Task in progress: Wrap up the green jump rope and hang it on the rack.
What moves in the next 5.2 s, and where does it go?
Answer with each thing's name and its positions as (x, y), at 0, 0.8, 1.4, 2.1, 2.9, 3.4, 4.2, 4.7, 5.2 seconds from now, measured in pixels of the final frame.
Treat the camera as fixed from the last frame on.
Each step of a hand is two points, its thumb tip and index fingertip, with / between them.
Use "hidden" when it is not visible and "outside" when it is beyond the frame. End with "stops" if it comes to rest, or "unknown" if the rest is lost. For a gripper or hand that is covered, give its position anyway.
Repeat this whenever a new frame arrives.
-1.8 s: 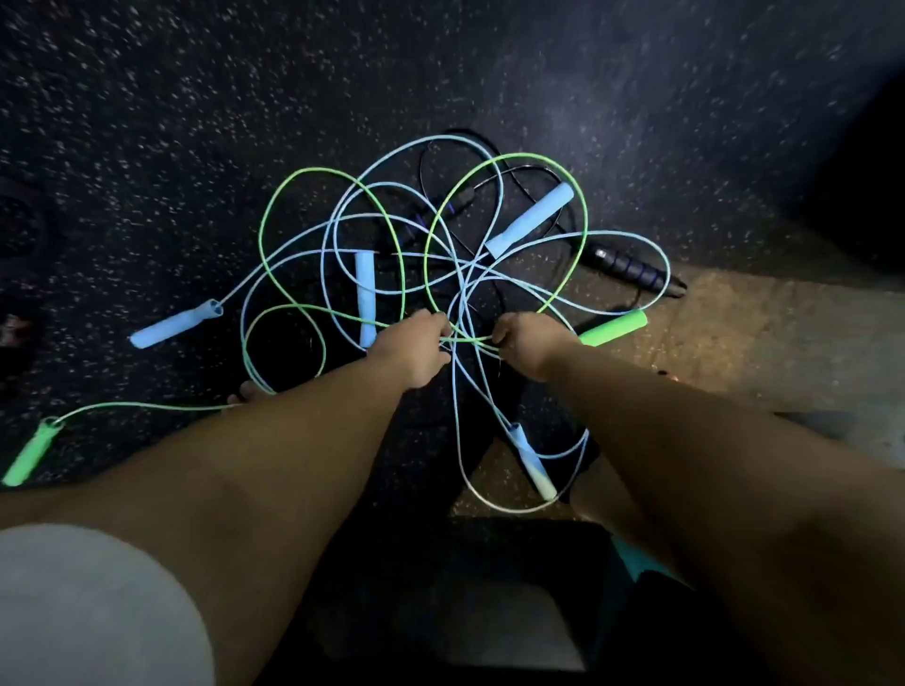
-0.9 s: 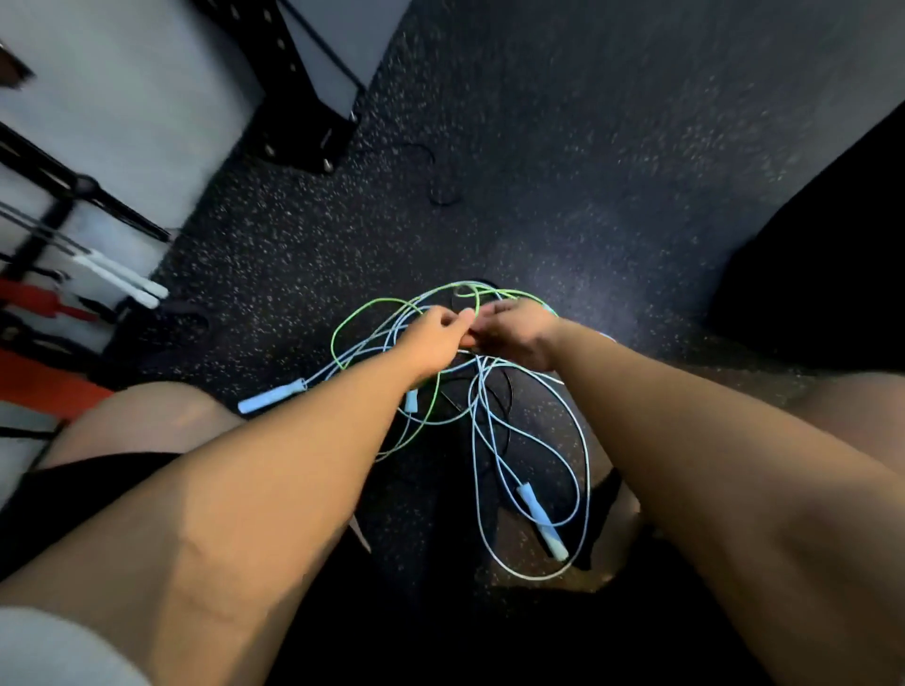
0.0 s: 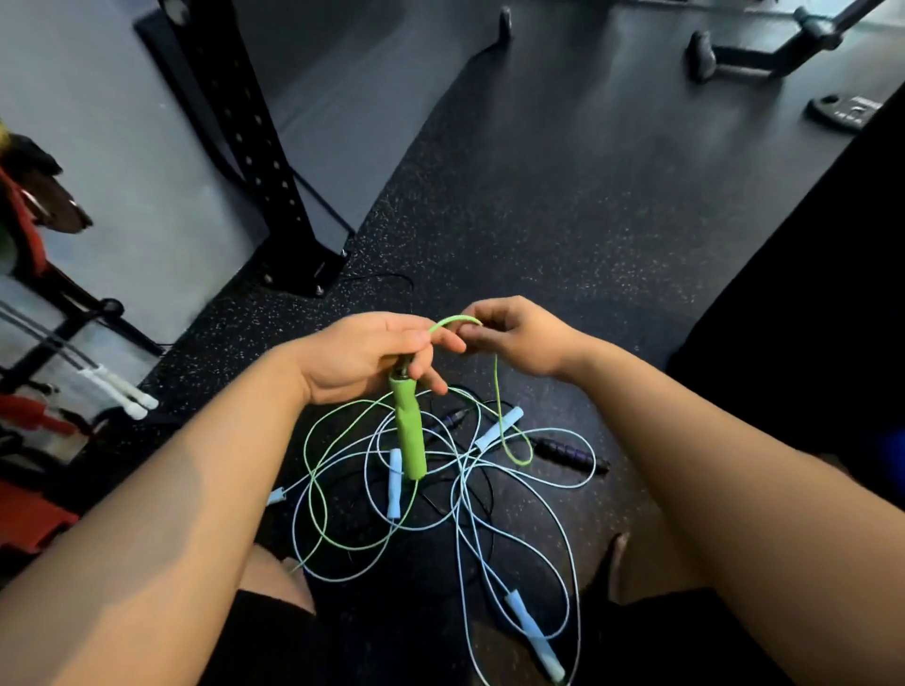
green jump rope: (413, 396) (421, 371) (416, 356) (444, 381) (426, 335) (435, 333) (446, 316) (387, 299) (454, 374)
left hand: (428, 338)/(459, 351) (430, 267)/(464, 340) (328, 225)/(422, 260) (434, 273)/(488, 391) (329, 236)/(449, 265) (400, 258)/(467, 306) (334, 229)/(465, 279) (304, 232)/(403, 259) (443, 279)/(492, 398)
right hand: (463, 332)/(456, 335) (468, 313)/(469, 318) (461, 378)/(469, 394) (455, 337)/(471, 331) (473, 357)/(482, 376) (452, 347)/(466, 360) (483, 306)/(501, 350) (454, 344)/(459, 368) (469, 329)/(496, 343)

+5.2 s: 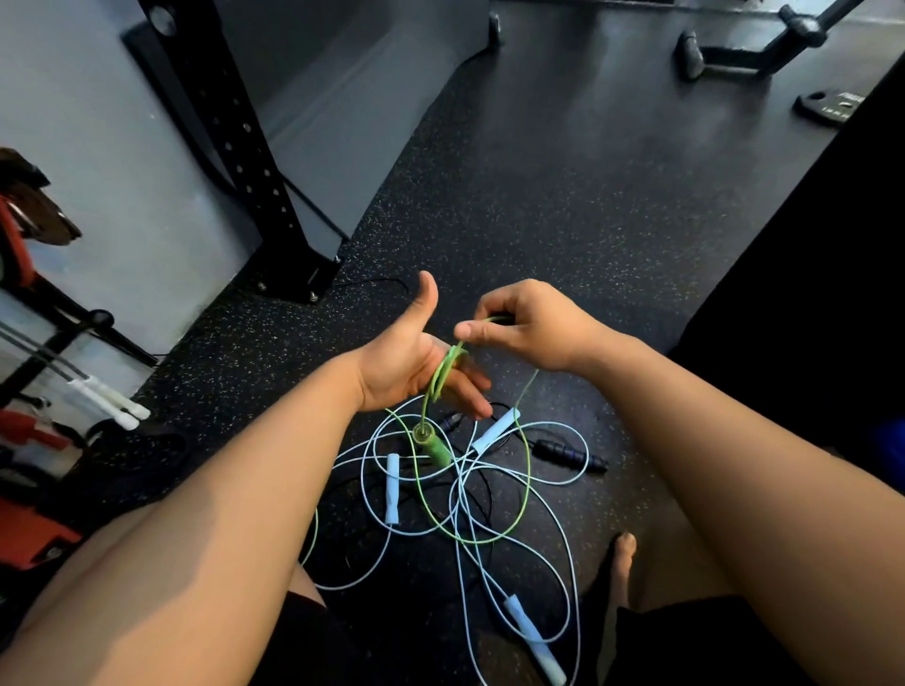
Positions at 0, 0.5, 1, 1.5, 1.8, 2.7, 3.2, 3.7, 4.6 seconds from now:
green jump rope: (444, 375) (428, 316) (406, 310) (459, 374) (471, 343) (420, 326) (455, 352) (410, 296) (446, 357)
left hand: (429, 279)/(483, 398) (313, 231)/(453, 278) (326, 242)/(433, 273) (440, 281)/(499, 398) (382, 249)/(459, 356) (399, 254)/(441, 298) (405, 252)/(476, 381) (286, 232)/(436, 260) (431, 279)/(483, 379)
right hand: (457, 329)/(485, 342) (476, 327)/(493, 361) (460, 355)/(469, 376) (472, 322)/(495, 338) (478, 307)/(510, 332) (457, 330)/(464, 350) (480, 305)/(507, 326) (460, 340)/(463, 366) (469, 275)/(482, 304)

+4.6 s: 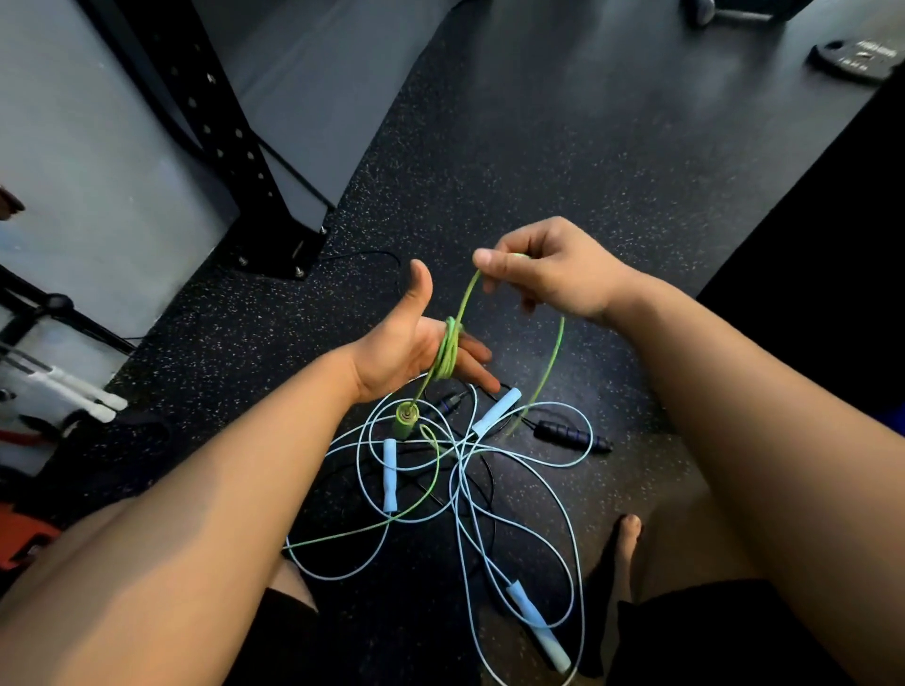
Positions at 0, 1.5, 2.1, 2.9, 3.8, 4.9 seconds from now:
green jump rope: (448, 351) (443, 346) (424, 283) (441, 338) (376, 264) (440, 298)
left hand: (431, 262)/(489, 371) (433, 252)/(479, 369) (303, 200)/(441, 242) (421, 247)/(488, 353) (251, 202)/(380, 216) (315, 211)/(416, 281)
right hand: (475, 254)/(489, 289) (450, 310)/(479, 311) (465, 314)/(477, 343) (446, 309)/(474, 316) (458, 341)/(448, 345) (460, 290)/(468, 332)

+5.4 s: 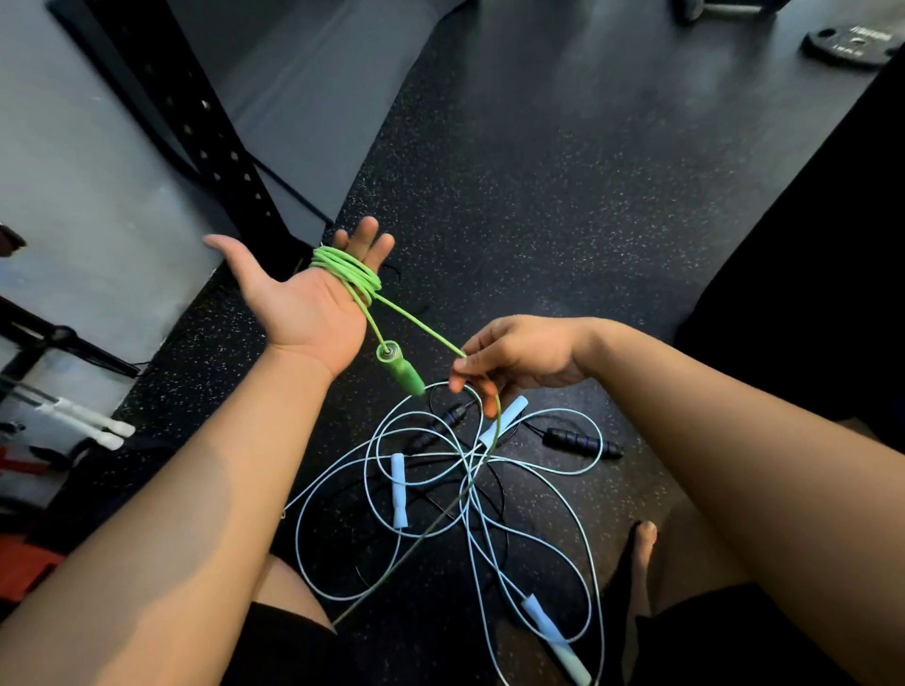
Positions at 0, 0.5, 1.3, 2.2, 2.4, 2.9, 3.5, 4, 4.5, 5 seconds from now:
green jump rope: (353, 276) (416, 320) (413, 295) (449, 367) (460, 354) (391, 286) (432, 320) (463, 345) (422, 311) (395, 326)
left hand: (220, 228)/(344, 231) (379, 249)/(455, 324) (273, 232)/(401, 266) (415, 256)/(482, 382) (381, 243)/(453, 360) (257, 230)/(390, 246) (413, 254)/(467, 330) (376, 244)/(454, 356) (313, 230)/(403, 305) (309, 217)/(395, 323)
right hand: (457, 369)/(453, 388) (455, 317)/(469, 343) (467, 317)/(476, 341) (463, 305)/(479, 328) (467, 295)/(495, 322) (473, 355)/(471, 371) (471, 330)/(464, 348) (474, 287)/(494, 331) (461, 279)/(443, 315) (421, 321)/(419, 329)

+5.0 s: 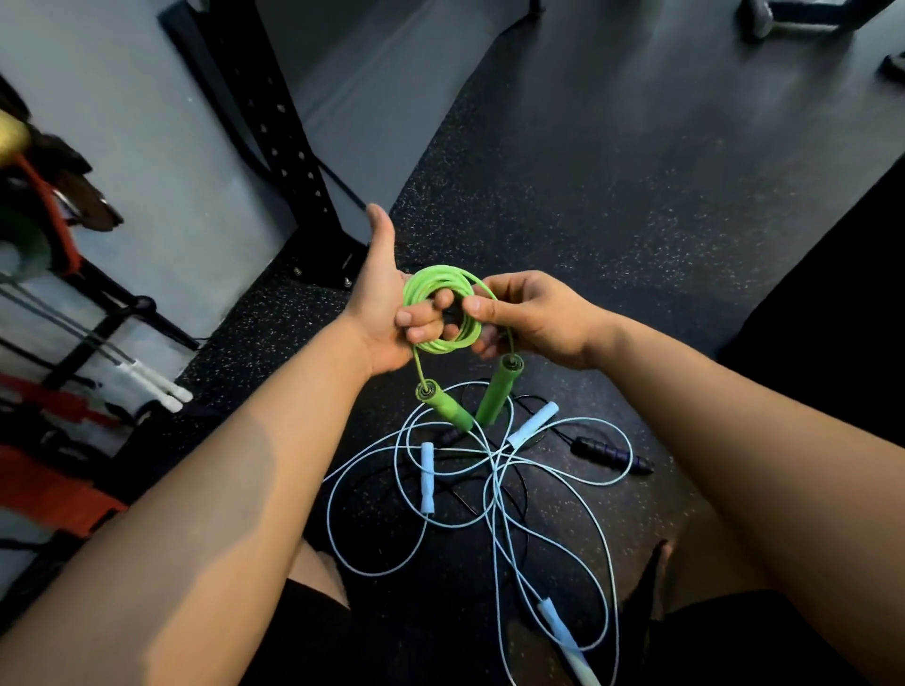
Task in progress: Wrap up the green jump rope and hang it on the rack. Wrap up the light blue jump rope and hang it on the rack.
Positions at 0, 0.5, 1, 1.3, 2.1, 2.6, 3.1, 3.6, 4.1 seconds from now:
green jump rope: (444, 308) (300, 384) (46, 498) (68, 493) (81, 437) (64, 430) (63, 435) stops
left hand: (376, 206)/(443, 307) (249, 386)/(277, 391) outside/(0, 489) outside/(9, 479) (25, 447)/(22, 437) (18, 442)/(30, 450) (19, 442)/(40, 450) (67, 448)/(58, 453) (222, 443)/(208, 438)
right hand: (466, 309)/(463, 317) (302, 383)/(295, 391) (29, 502)/(19, 485) (40, 485)/(37, 475) (58, 422)/(51, 417) (39, 415)/(42, 410) (30, 422)/(39, 412) (93, 418)/(95, 423) (271, 439)/(278, 439)

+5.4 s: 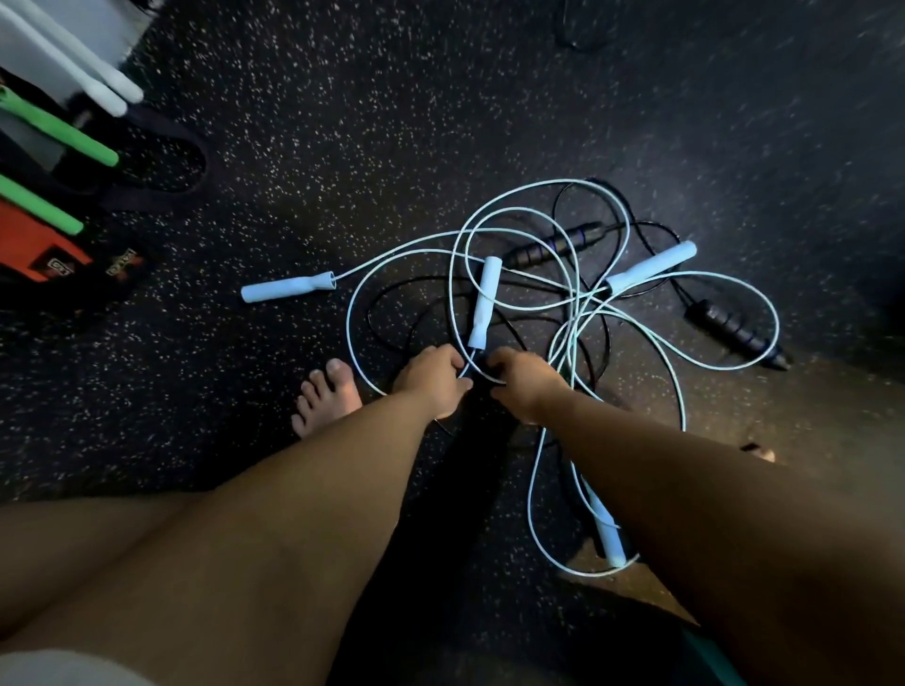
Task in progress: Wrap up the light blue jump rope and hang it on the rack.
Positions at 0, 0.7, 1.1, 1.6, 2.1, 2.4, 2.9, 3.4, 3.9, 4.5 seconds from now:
light blue jump rope: (544, 304) (523, 268) (539, 201) (598, 168) (618, 174) (588, 155) (567, 130) (599, 179) (610, 152) (619, 104)
left hand: (469, 382)/(459, 368) (494, 326)/(501, 329) (648, 210)/(664, 236) unknown
right hand: (496, 394)/(490, 370) (542, 337)/(557, 269) (610, 341)/(581, 356) unknown

